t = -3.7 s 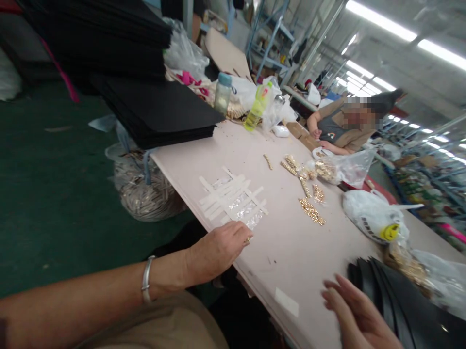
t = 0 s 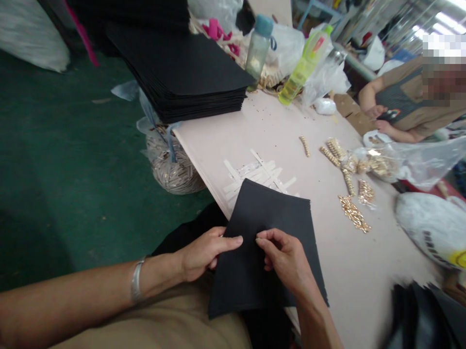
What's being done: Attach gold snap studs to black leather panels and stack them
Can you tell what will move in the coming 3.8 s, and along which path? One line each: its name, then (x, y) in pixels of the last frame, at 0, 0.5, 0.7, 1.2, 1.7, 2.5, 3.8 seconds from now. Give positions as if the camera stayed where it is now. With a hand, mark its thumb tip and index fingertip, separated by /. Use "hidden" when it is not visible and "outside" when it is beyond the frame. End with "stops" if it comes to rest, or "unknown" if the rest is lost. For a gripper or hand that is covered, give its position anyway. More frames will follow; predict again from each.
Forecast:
black leather panel: (264, 250) (315, 213) (361, 237) (286, 230) (284, 229) stops
gold snap stud: hidden hidden hidden hidden hidden (299, 233) (282, 240)
right hand: (258, 238)/(258, 240) (286, 216)/(290, 214) unknown

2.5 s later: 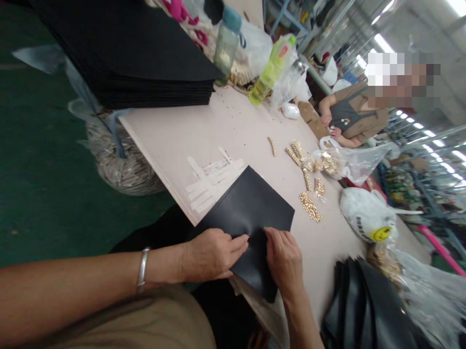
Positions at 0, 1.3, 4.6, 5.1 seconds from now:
handful of gold stud parts: hidden hidden (192, 184) (142, 105)
gold snap stud: (264, 230) (247, 238) hidden hidden
left hand: (228, 277)/(247, 247) (232, 278)/(245, 248) (195, 194)/(208, 177) (122, 71)/(158, 96)
right hand: (271, 236)/(261, 231) (251, 237)/(251, 243) unknown

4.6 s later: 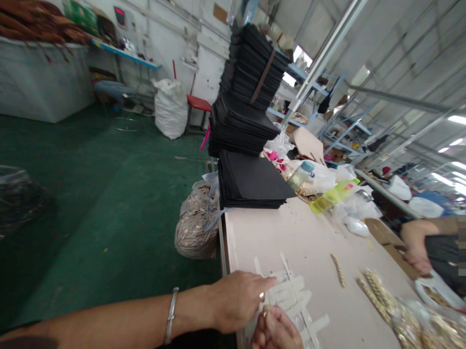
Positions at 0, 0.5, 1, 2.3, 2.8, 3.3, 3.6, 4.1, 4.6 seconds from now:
black leather panel: (255, 178) (257, 178) (267, 225) outside outside outside outside outside outside
handful of gold stud parts: (261, 296) (248, 210) (260, 291) hidden hidden hidden hidden hidden hidden
left hand: (264, 313)/(277, 293) (248, 194)/(258, 206) (268, 272)/(280, 299) unknown

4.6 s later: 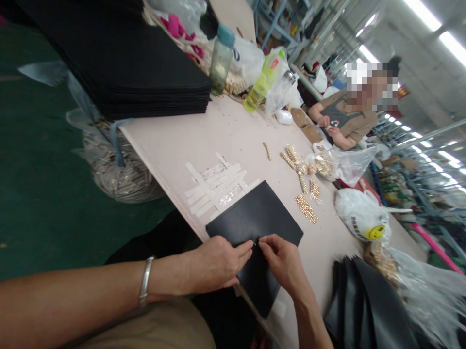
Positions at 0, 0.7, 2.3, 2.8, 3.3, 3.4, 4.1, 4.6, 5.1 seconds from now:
black leather panel: (256, 239) (252, 233) (254, 233) (377, 344) (383, 306) stops
handful of gold stud parts: hidden hidden hidden (235, 261) (244, 255) (243, 250) (231, 231) hidden hidden
gold snap stud: (258, 241) (252, 244) (252, 235) (330, 294) hidden hidden hidden hidden hidden
right hand: (262, 242)/(258, 245) (258, 244)/(254, 250) (281, 250)/(285, 247) (399, 299)/(392, 283) unknown

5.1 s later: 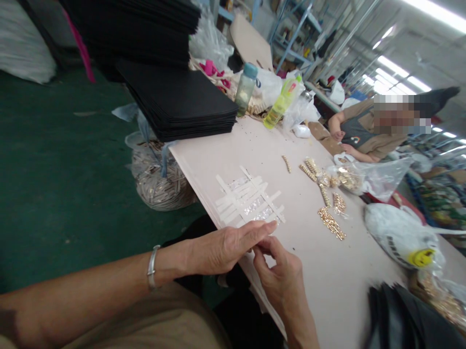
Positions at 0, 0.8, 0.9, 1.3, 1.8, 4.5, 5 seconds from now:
black leather panel: (178, 91) (178, 91) (178, 91) (178, 86) (222, 191) (244, 251) (286, 238)
left hand: (246, 251)/(277, 227) (213, 161)/(218, 153) (198, 132)/(196, 121) (189, 115)/(184, 110) (240, 227)/(236, 229) (228, 264)/(240, 247) (251, 248)/(280, 239)

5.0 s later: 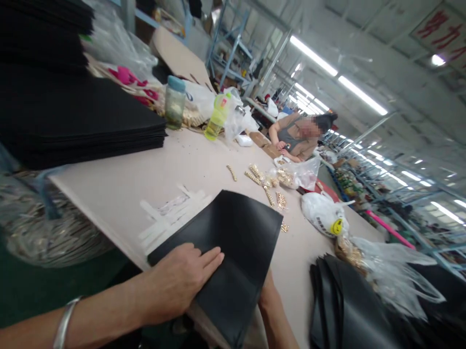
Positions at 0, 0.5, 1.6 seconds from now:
black leather panel: (224, 257) (216, 263) (211, 264)
gold snap stud: hidden (284, 229) (212, 267)
left hand: (190, 282)/(224, 257) (195, 308)/(215, 270) (201, 323)/(206, 281)
right hand: (250, 246)/(248, 236) (286, 232)/(283, 231) (215, 266)/(213, 270)

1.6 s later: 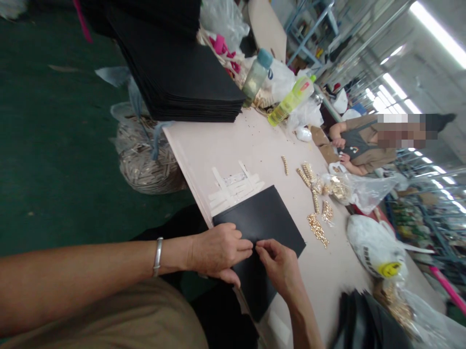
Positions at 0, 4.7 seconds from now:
black leather panel: (178, 60) (230, 226)
left hand: (244, 288)/(251, 255) (241, 290)/(236, 287)
right hand: (260, 246)/(255, 248) (284, 232)/(285, 226)

